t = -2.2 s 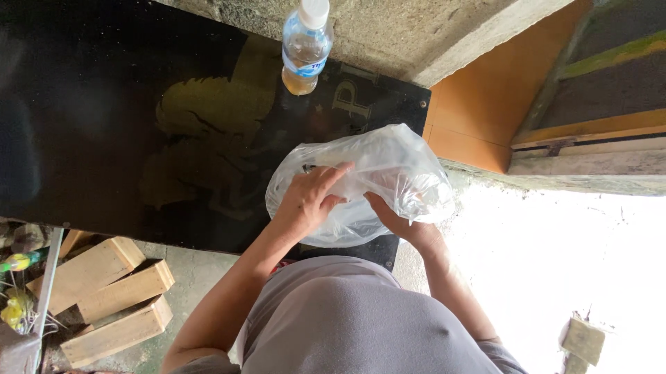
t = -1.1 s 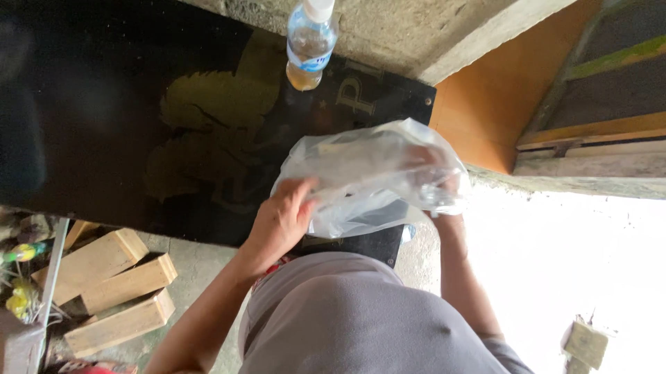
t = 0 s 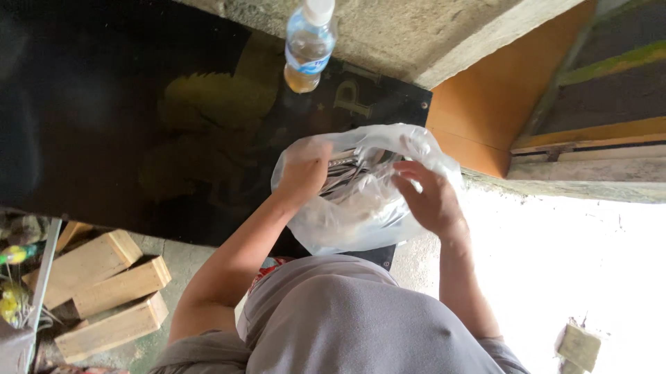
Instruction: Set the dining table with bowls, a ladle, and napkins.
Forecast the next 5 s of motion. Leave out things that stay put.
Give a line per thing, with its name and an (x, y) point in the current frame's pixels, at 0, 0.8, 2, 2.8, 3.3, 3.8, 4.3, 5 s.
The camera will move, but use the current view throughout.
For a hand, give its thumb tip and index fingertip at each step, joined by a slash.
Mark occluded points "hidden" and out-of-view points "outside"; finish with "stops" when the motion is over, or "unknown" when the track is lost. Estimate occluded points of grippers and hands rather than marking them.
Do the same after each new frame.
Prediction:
clear plastic bag of utensils: (362, 189) (366, 197) (377, 196) (358, 190) (358, 183) (354, 189) (354, 177) (345, 177)
white plastic rice paddle: hidden hidden (375, 174) (449, 200) (421, 195) (424, 201) (423, 202) (429, 174)
left hand: (327, 148)/(320, 167) (367, 173)/(359, 165) (360, 166)/(339, 136) (362, 178)/(352, 164) (340, 158)/(335, 152) (338, 189)/(337, 167) (331, 175)/(335, 157) (326, 170)/(323, 164)
right hand: (384, 184)/(389, 165) (372, 186)/(364, 151) (425, 213)/(416, 209) (414, 220)/(414, 212) (398, 220)/(399, 207) (403, 227)/(403, 218) (399, 227)/(398, 220) (401, 201)/(399, 196)

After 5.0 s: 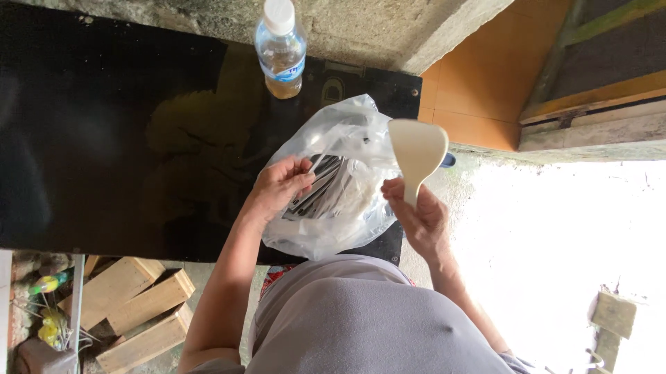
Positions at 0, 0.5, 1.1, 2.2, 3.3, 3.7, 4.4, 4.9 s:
clear plastic bag of utensils: (335, 179) (332, 180) (341, 176) (343, 170) (343, 181) (344, 179) (287, 198) (283, 181)
white plastic rice paddle: (416, 168) (395, 173) (454, 121) (604, 212) (470, 143) (427, 139) (482, 155) (403, 217)
metal ladle: hidden hidden (333, 179) (450, 192) (429, 194) (426, 196) (418, 202) (369, 219)
left hand: (314, 175)/(312, 168) (326, 185)/(326, 171) (323, 200)/(326, 189) (344, 199)/(349, 193) (298, 242)/(279, 170) (279, 215)/(279, 207) (341, 210)/(328, 178) (297, 164)/(295, 155)
right hand: (391, 199)/(388, 195) (378, 205)/(376, 199) (407, 158)/(415, 135) (555, 190)/(532, 193) (437, 160)/(432, 152) (401, 167)/(398, 168) (443, 160)/(437, 162) (371, 236)/(364, 237)

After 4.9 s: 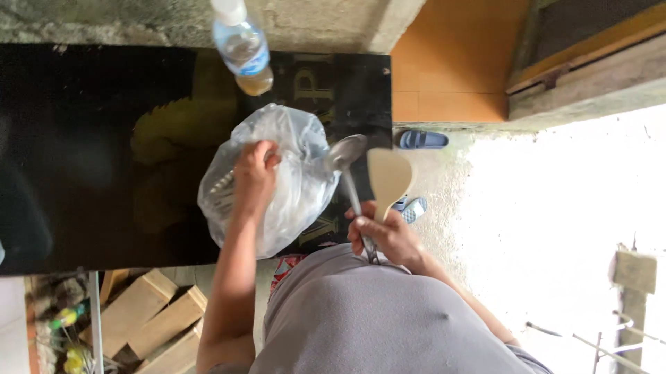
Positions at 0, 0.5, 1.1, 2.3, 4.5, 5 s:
white plastic rice paddle: (387, 193) (489, 231) (558, 294) (655, 99) outside outside
metal ladle: (355, 199) (452, 235) (537, 316) (635, 117) outside outside
left hand: (280, 160)/(277, 151) (411, 235)/(412, 223) (567, 298)/(549, 297) (640, 90)/(639, 98) outside outside
right hand: (359, 216)/(353, 218) (447, 251)/(442, 248) (543, 332)/(535, 336) (663, 129)/(651, 142) outside unknown

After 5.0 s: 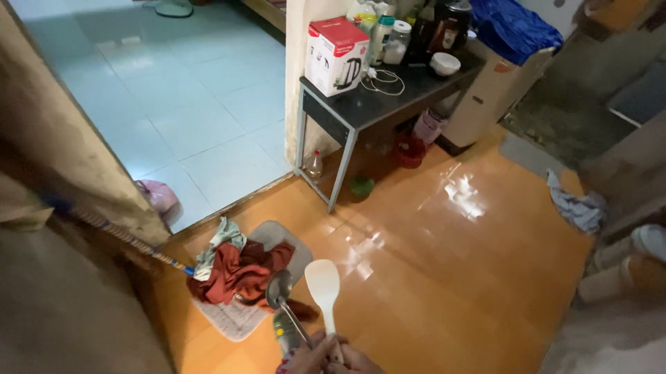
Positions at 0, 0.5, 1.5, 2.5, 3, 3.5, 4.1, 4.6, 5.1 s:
white plastic rice paddle: (326, 299) (278, 181) (266, 61) outside outside outside outside outside outside
metal ladle: (295, 322) (254, 197) (256, 72) outside outside outside outside outside outside
left hand: (331, 340)/(341, 341) (276, 202)/(285, 207) (267, 72)/(272, 79) outside unknown

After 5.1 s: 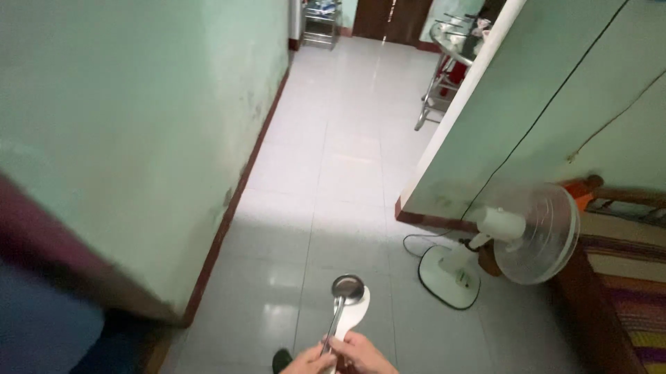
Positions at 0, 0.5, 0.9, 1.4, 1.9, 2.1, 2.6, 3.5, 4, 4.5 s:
white plastic rice paddle: (350, 317) (350, 217) (356, 143) (368, 114) (387, 81) (393, 88) (426, 58) (469, 39) (511, 27) (513, 44)
metal ladle: (333, 327) (344, 239) (348, 165) (360, 137) (381, 103) (388, 103) (416, 81) (450, 50) (463, 42) (483, 41)
left hand: (326, 341)/(335, 335) (324, 249)/(331, 253) (338, 173)/(344, 175) (356, 137)/(361, 142) (373, 93)/(375, 97) (380, 93)/(383, 97) (413, 69)/(416, 72) (446, 39)/(449, 42) (463, 31)/(465, 34) (484, 27)/(484, 32)
right hand: (331, 343)/(325, 347) (338, 219)/(330, 223) (344, 148)/(339, 150) (358, 117)/(355, 118) (376, 84)/(374, 85) (382, 91)/(381, 91) (420, 59)/(417, 59) (462, 38)/(460, 40) (504, 26)/(503, 29) (510, 41)/(508, 46)

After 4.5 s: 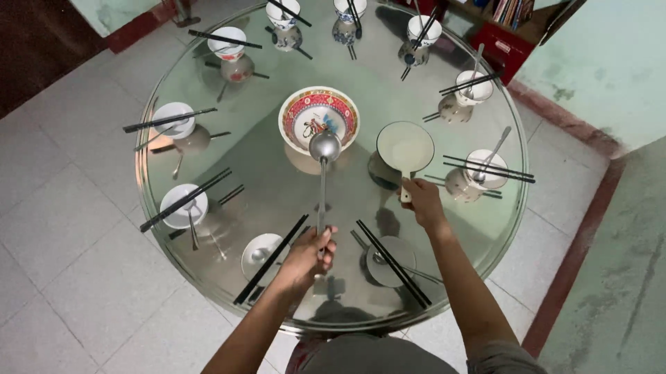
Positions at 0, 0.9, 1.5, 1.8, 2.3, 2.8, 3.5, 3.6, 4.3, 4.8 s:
metal ladle: (323, 193) (330, 159) (322, 161) (322, 161) (322, 161) hidden hidden hidden hidden hidden
left hand: (326, 231)/(333, 231) (336, 164)/(341, 173) (323, 177)/(333, 184) (323, 242)/(324, 231) (186, 330)/(193, 326) outside outside outside outside outside
right hand: (404, 179)/(403, 184) (407, 167)/(399, 180) (394, 191)/(395, 188) (374, 238)/(367, 229) (204, 306)/(199, 298) outside outside outside outside outside

